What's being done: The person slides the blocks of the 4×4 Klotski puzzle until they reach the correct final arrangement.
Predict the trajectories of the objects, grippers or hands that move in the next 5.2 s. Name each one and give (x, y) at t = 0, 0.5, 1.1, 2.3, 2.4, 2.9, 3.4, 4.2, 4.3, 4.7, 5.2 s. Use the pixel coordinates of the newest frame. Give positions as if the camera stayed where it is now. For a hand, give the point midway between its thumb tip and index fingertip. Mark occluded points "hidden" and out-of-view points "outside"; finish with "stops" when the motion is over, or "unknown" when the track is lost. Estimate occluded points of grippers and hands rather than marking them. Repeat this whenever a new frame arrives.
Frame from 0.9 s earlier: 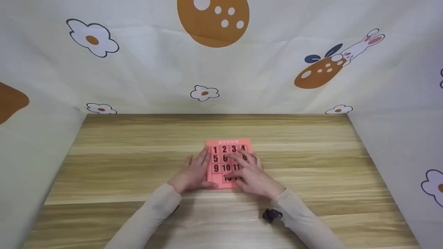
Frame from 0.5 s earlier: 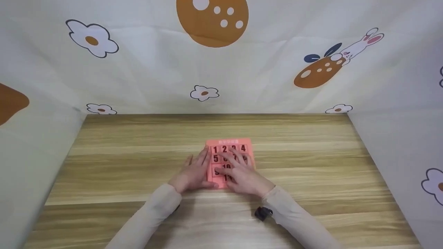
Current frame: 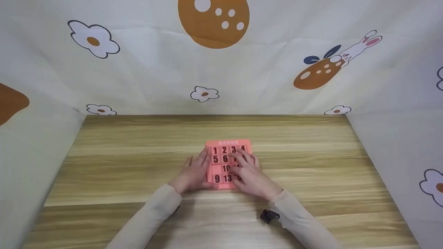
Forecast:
pink number 11 tile: (236, 167) (236, 168) (226, 168) (226, 168) (226, 168) (226, 168) (226, 168) (236, 168) stops
pink number 14 tile: hidden hidden hidden (236, 168) (236, 168) (236, 168) (237, 178) stops
pink number 15 tile: (237, 178) (237, 178) (237, 178) (237, 178) (237, 178) (247, 177) stops
right hand: (227, 178) (233, 175) (240, 174) (245, 181) (241, 183) (244, 177) (240, 179) (238, 173) (232, 174) (220, 176) (225, 189)

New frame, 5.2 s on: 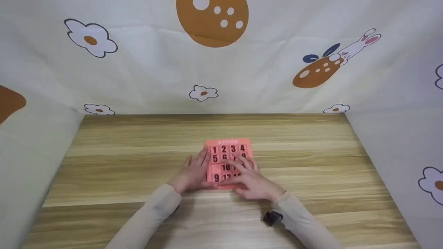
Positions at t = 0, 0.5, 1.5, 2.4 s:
pink number 13 tile: (226, 178) (226, 178) (217, 178) (216, 178)
right hand: (225, 188) (224, 182) (227, 187) (250, 180)

